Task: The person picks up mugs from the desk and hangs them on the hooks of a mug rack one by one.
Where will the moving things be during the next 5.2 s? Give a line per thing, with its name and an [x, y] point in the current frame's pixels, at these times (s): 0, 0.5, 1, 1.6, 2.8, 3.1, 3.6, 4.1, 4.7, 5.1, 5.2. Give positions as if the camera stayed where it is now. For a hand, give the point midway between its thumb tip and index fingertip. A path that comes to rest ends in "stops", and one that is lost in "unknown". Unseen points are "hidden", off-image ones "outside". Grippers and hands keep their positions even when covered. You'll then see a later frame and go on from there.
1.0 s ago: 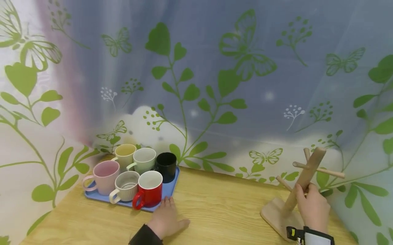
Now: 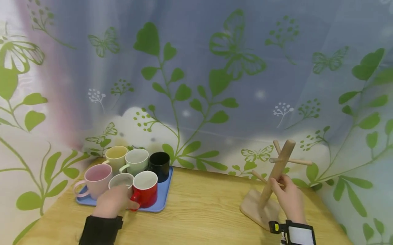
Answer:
red mug: [145, 190] [151, 190] [196, 218] [204, 221] [291, 214] [285, 216] [273, 208] [264, 209] stops
left hand: [139, 200] [147, 186] [188, 201] [200, 204] [181, 184] [173, 191] [171, 197] [170, 197] unknown
right hand: [270, 172] [272, 171] [210, 196] [205, 211] [291, 201] [286, 203] [276, 201] [274, 180] [264, 184] stops

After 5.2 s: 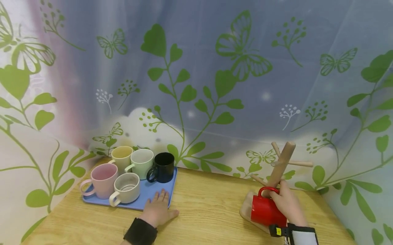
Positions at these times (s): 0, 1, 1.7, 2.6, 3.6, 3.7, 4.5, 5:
black mug: [163, 167] [163, 167] [164, 169] [188, 178] [240, 207] [252, 201] [348, 179] [300, 190]
wooden mug rack: [274, 179] [265, 179] [267, 179] stops
left hand: [175, 198] [166, 173] [164, 178] [175, 168] [214, 191] [210, 187] [172, 194] [173, 197]
right hand: [268, 184] [257, 185] [257, 182] [257, 183] [240, 194] [253, 189] [346, 180] [298, 182]

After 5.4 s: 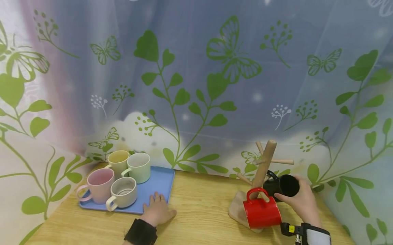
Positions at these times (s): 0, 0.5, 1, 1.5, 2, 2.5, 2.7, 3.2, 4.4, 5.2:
black mug: [281, 186] [276, 192] [273, 195] [270, 194] [250, 185] stops
cream ribbed mug: [123, 193] [123, 193] [123, 193] [123, 193] [123, 193] [123, 193] [123, 193] [123, 193] [140, 186] [146, 194]
blue plastic tray: [138, 191] [138, 191] [138, 191] [138, 191] [138, 191] [138, 191] [139, 191] [148, 192] [137, 191] [137, 191]
right hand: [279, 182] [274, 188] [273, 193] [270, 194] [269, 180] [253, 178] stops

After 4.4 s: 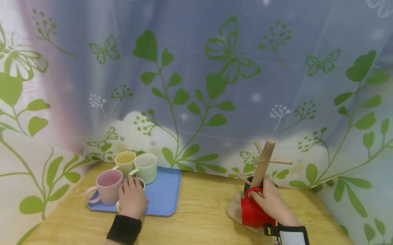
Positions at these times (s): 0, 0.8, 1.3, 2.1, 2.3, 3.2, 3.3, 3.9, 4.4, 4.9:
cream ribbed mug: [139, 186] [145, 194] [161, 191] [188, 205] [193, 201] [225, 188] [226, 188] [228, 189] [230, 189] [233, 189]
left hand: [145, 186] [148, 185] [165, 185] [191, 201] [193, 192] [173, 201] [173, 203] [174, 207] stops
right hand: [251, 180] [251, 181] [247, 180] [188, 200] [191, 195] [222, 181] stops

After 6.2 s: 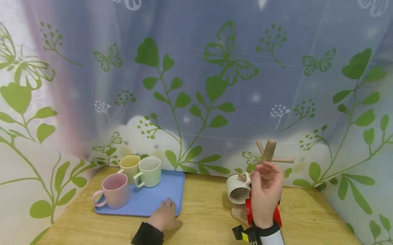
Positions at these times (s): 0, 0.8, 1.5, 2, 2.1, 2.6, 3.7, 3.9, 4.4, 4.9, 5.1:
pale green ribbed mug: [149, 171] [149, 171] [149, 171] [151, 173] [152, 173] [158, 182] [201, 214] [200, 215] [212, 191] [242, 184] [247, 183]
left hand: [179, 208] [179, 208] [146, 174] [152, 181] [152, 182] [150, 177] [193, 192] [193, 192] [190, 178] [176, 195] [176, 199]
right hand: [255, 165] [257, 178] [256, 182] [261, 179] [261, 180] [259, 180] [208, 197] [205, 200] [219, 184] [249, 175] [254, 175]

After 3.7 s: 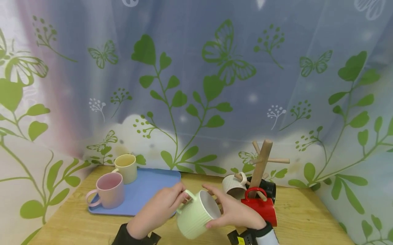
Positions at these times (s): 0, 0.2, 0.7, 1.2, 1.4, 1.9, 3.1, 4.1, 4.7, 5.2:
pale green ribbed mug: [197, 214] [195, 215] [208, 191] [238, 184] [243, 183] [249, 184] stops
wooden mug rack: [257, 177] [257, 177] [257, 177] [257, 177] [257, 177] [257, 177] [257, 177] [257, 177] [258, 166] [257, 167]
left hand: [189, 192] [189, 192] [186, 178] [172, 195] [171, 199] [172, 200] unknown
right hand: [204, 197] [201, 200] [215, 184] [245, 175] [250, 175] [256, 176] [261, 178] [263, 147] [249, 160] [253, 162]

